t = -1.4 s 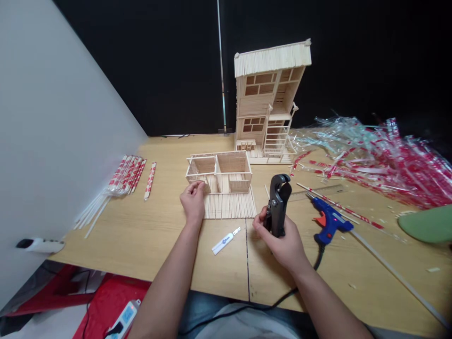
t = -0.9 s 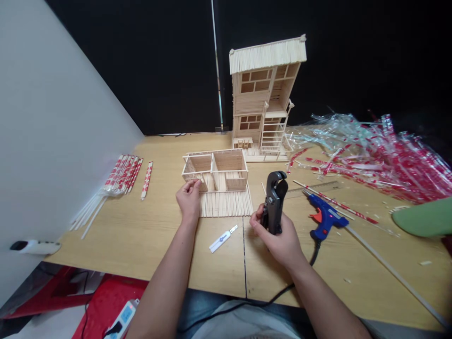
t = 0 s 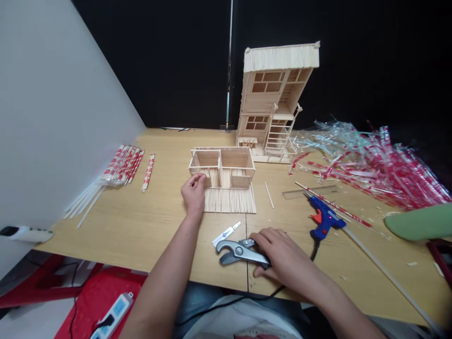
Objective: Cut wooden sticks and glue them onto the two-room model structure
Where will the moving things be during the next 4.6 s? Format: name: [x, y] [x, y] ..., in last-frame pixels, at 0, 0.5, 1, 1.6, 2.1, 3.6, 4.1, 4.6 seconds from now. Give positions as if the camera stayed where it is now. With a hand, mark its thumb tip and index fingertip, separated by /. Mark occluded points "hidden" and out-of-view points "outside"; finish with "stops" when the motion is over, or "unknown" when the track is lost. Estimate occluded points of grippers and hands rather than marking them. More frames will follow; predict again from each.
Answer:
left hand: [204, 176]/[204, 176] [204, 177]/[205, 176] [203, 177]/[205, 176] [205, 182]/[203, 183] [212, 189]/[210, 185] [224, 231]/[222, 236] [213, 238]/[215, 242] [211, 236]/[214, 241]
right hand: [255, 272]/[251, 244] [247, 283]/[239, 229] [209, 172]/[204, 168] [246, 256]/[240, 221] [286, 231]/[287, 229] [259, 262]/[262, 252] [260, 262]/[264, 255] [257, 254]/[257, 248]

